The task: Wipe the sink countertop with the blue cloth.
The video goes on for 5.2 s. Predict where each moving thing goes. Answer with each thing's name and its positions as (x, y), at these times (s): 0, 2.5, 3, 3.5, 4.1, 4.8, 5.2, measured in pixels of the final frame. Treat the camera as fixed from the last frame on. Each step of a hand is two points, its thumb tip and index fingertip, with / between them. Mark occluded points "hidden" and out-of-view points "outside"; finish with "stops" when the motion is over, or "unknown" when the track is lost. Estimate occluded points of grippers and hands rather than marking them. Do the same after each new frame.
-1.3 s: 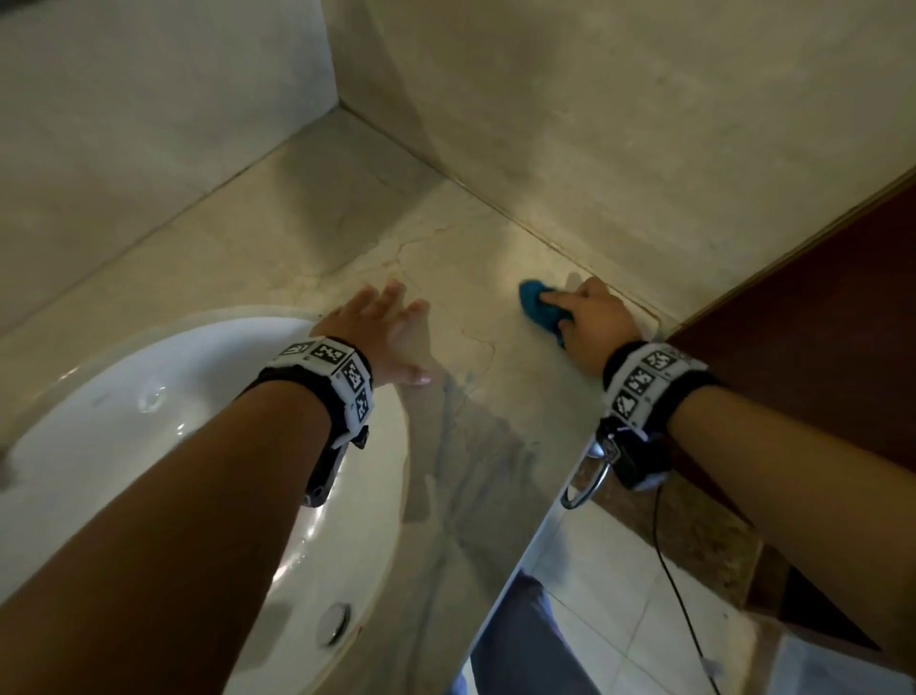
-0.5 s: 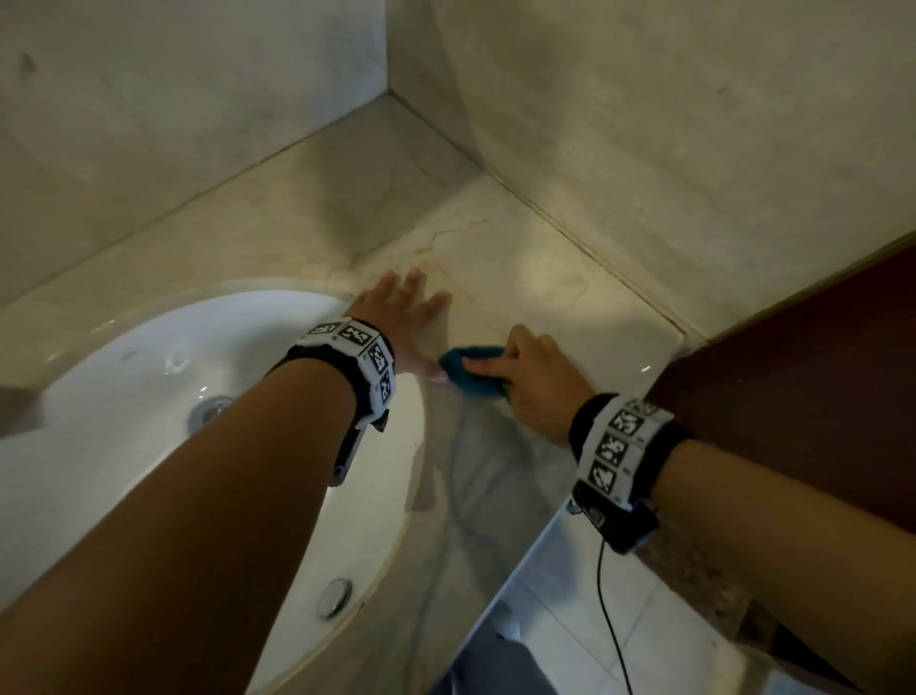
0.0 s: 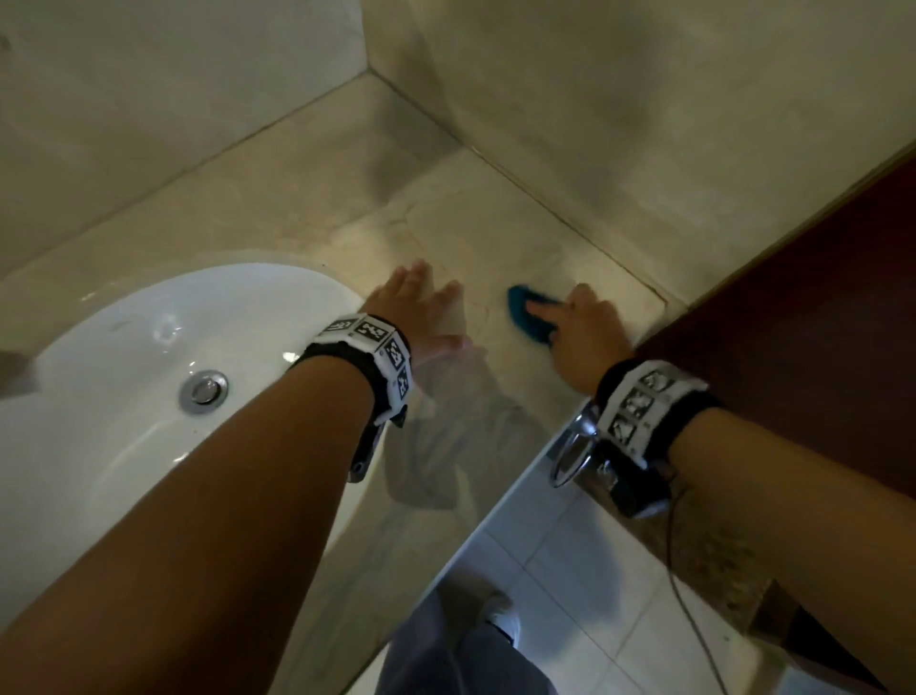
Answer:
blue cloth: (531, 314) (473, 393) (480, 375) (474, 423) (485, 433) (550, 311) (589, 285)
right hand: (555, 333)/(529, 301) (501, 386)/(463, 370) (515, 372)/(479, 348) (509, 423)/(466, 399) (522, 431)/(479, 395) (576, 330)/(550, 292) (606, 315)/(585, 270)

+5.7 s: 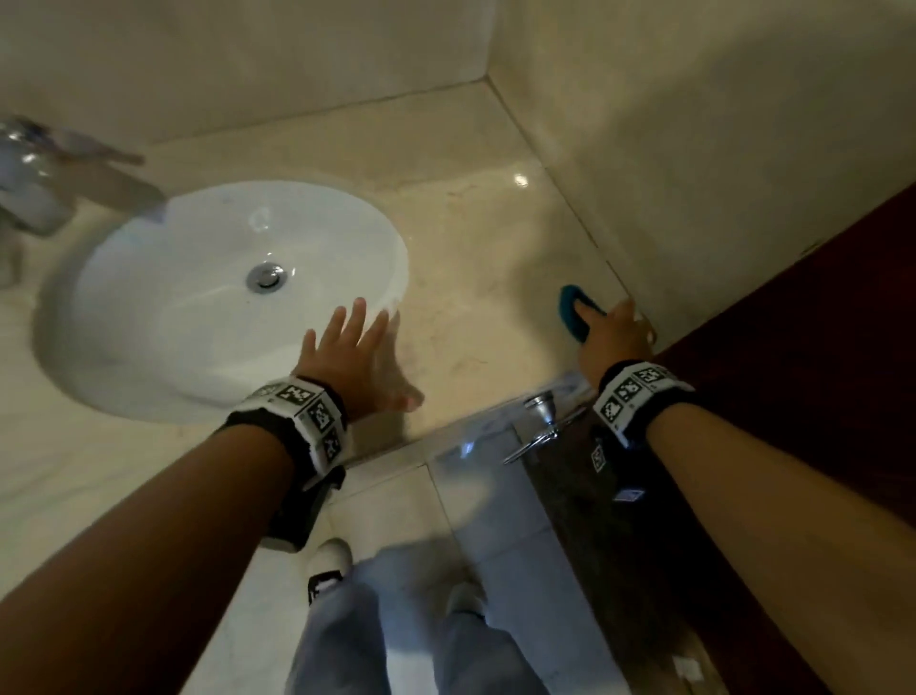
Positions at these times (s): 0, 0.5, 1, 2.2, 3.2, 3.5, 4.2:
blue cloth: (577, 312) (514, 307) (472, 321) (516, 338) (359, 407) (435, 356) (495, 329)
left hand: (419, 400)/(382, 307) (390, 449)/(327, 357) (390, 446)/(328, 365) (339, 475)/(293, 388) (329, 470)/(288, 397) stops
right hand: (594, 339)/(583, 300) (529, 331)/(517, 294) (489, 342)/(471, 301) (532, 363)/(523, 322) (394, 419)/(357, 378) (455, 383)/(433, 340) (496, 347)/(504, 318)

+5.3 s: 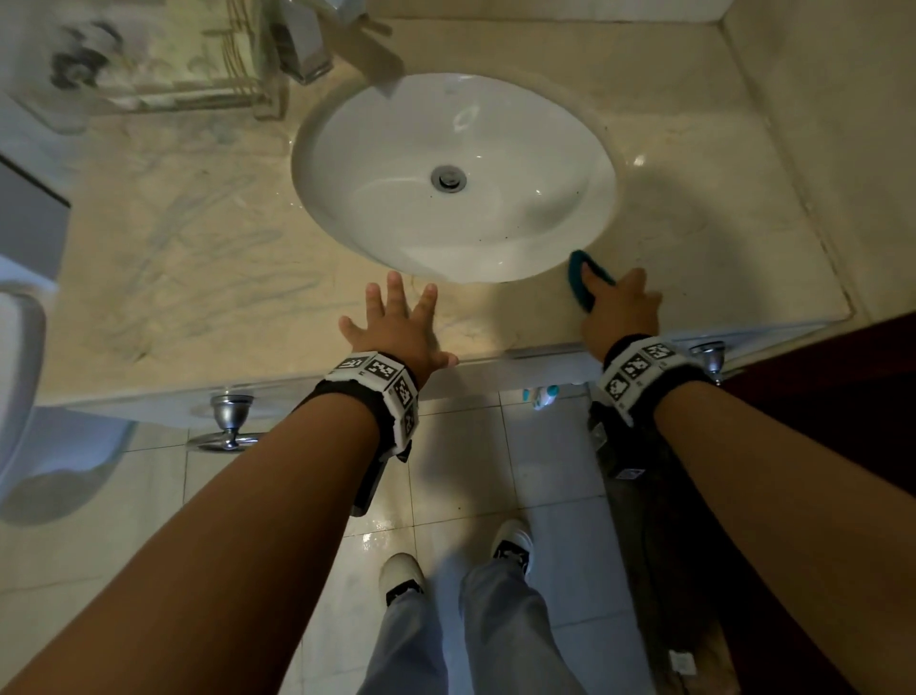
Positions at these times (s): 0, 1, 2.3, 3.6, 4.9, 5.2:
blue cloth: (585, 281) (615, 275) (607, 276) (446, 304) (495, 303) (585, 274)
left hand: (455, 359)/(430, 282) (455, 360)/(431, 281) (440, 356)/(412, 275) (409, 365)/(374, 283) stops
right hand: (585, 310)/(600, 264) (633, 306)/(623, 257) (617, 292)/(616, 261) (461, 333)/(442, 284) (520, 320)/(497, 287) (592, 302)/(585, 269)

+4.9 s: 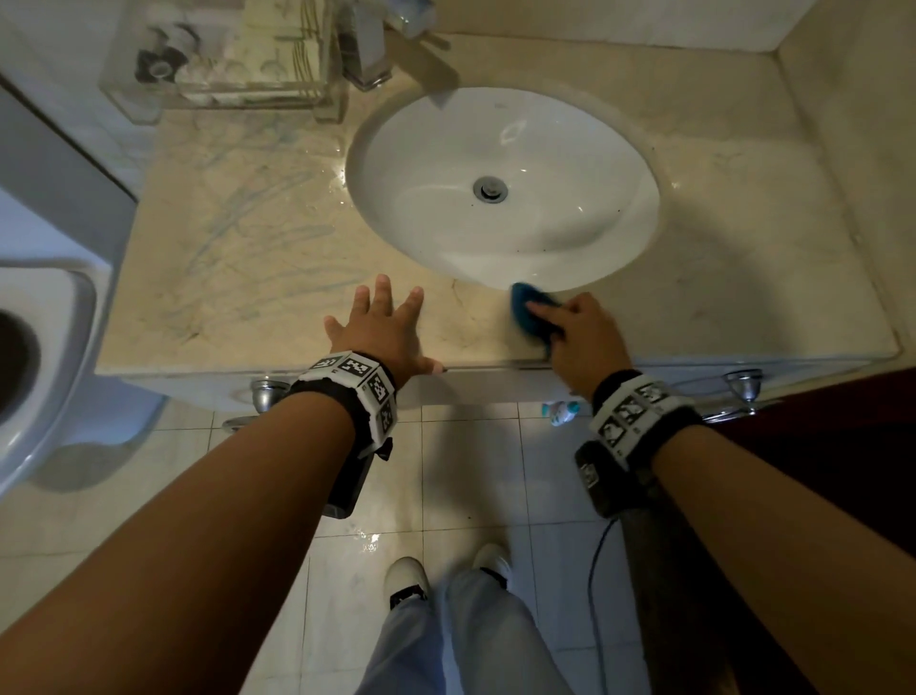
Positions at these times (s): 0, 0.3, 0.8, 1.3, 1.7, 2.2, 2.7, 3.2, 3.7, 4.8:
blue cloth: (532, 312) (625, 291) (645, 284) (534, 309) (538, 308) (553, 299) (475, 298) (417, 357) (461, 263) (367, 268)
left hand: (443, 365)/(417, 283) (446, 367)/(419, 283) (447, 371)/(419, 282) (442, 366)/(419, 282) (437, 365)/(419, 285) (370, 367)/(354, 289) (366, 367)/(356, 287) (349, 355)/(342, 287) (408, 247)/(405, 199) (367, 247)/(382, 219)
right hand: (557, 331)/(536, 297) (630, 320)/(625, 286) (657, 310)/(648, 274) (557, 330)/(539, 293) (550, 341)/(540, 295) (549, 335)/(552, 287) (488, 327)/(477, 282) (436, 371)/(412, 343) (468, 217)/(491, 198) (391, 188)/(384, 192)

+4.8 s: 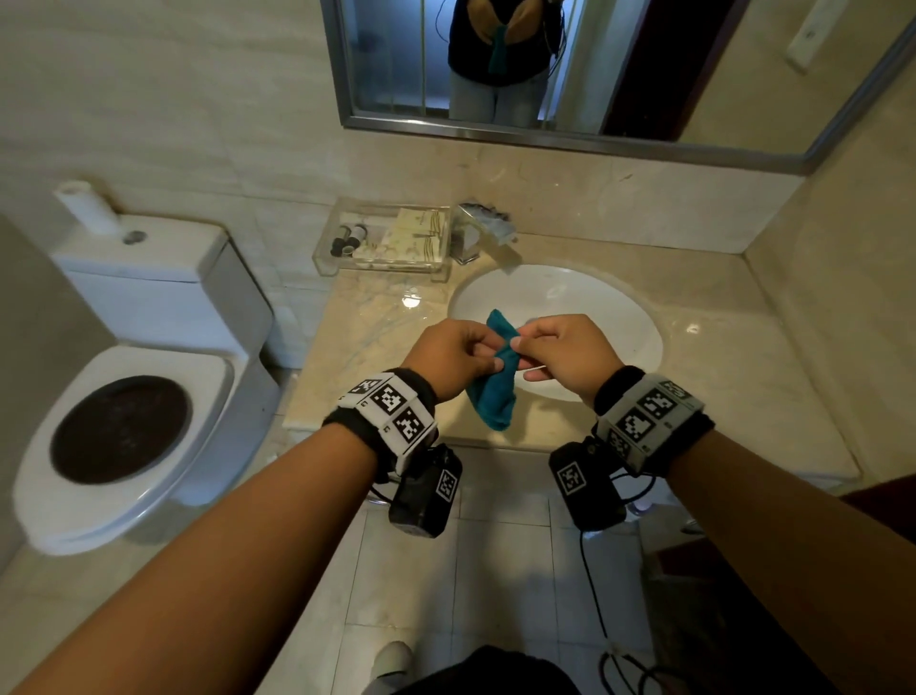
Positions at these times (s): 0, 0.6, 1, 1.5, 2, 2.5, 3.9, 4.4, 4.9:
blue cloth: (495, 373) (440, 370) (419, 376) (444, 389) (419, 391) (437, 390) (461, 380) (429, 383) (424, 385)
left hand: (498, 363)/(504, 351) (405, 350)/(401, 337) (416, 366)/(419, 349) (432, 382)/(430, 367) (417, 415)/(426, 379) (429, 408)/(439, 374) (455, 401)/(467, 369) (431, 405)/(440, 387) (414, 408)/(432, 375)
right hand: (511, 339)/(507, 340) (467, 339)/(460, 349) (438, 347)/(434, 339) (467, 361)/(467, 352) (495, 419)/(507, 394) (497, 419)/(509, 392) (475, 436)/(506, 393) (473, 433)/(505, 393) (440, 418)/(465, 379)

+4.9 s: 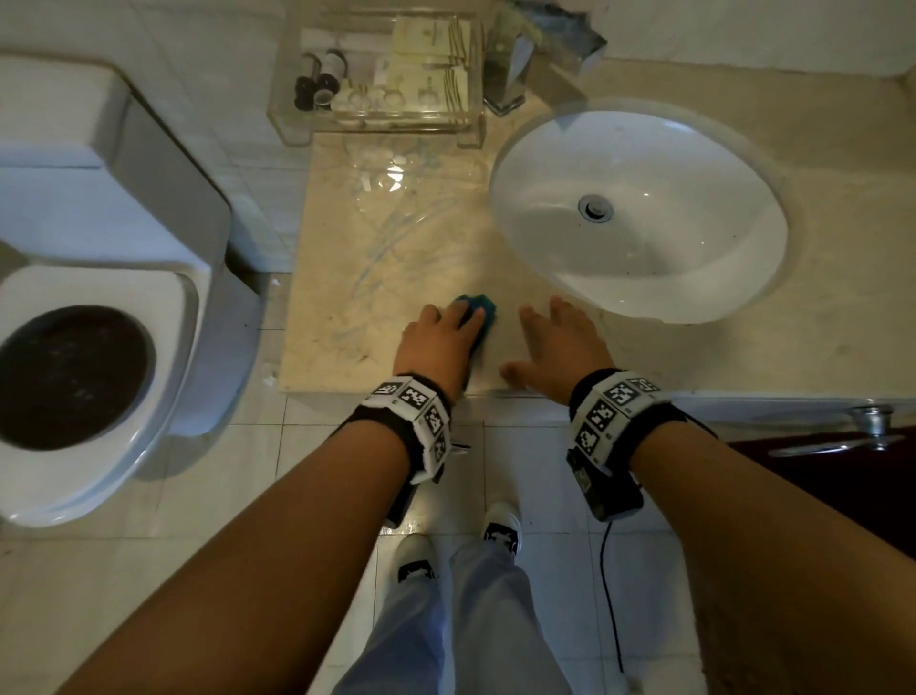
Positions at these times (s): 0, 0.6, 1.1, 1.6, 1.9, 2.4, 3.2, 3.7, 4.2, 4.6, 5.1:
blue cloth: (474, 318) (506, 330) (490, 324) (465, 313) (402, 306) (421, 310) (339, 300) (346, 301) (341, 305) (473, 308) (487, 275)
left hand: (464, 353)/(484, 301) (485, 362)/(517, 313) (487, 348)/(499, 308) (470, 337)/(475, 302) (397, 341)/(401, 294) (408, 353)/(428, 301) (334, 331)/(345, 276) (348, 334)/(346, 284) (331, 342)/(341, 292) (455, 333)/(482, 291) (490, 316)/(507, 260)
right hand: (499, 363)/(526, 301) (501, 358)/(526, 299) (498, 363)/(525, 300) (500, 371)/(526, 301) (502, 372)/(527, 303) (460, 368)/(493, 293) (459, 367)/(493, 293) (458, 365)/(492, 292) (458, 367)/(492, 291) (483, 356)/(510, 274) (475, 355)/(507, 275)

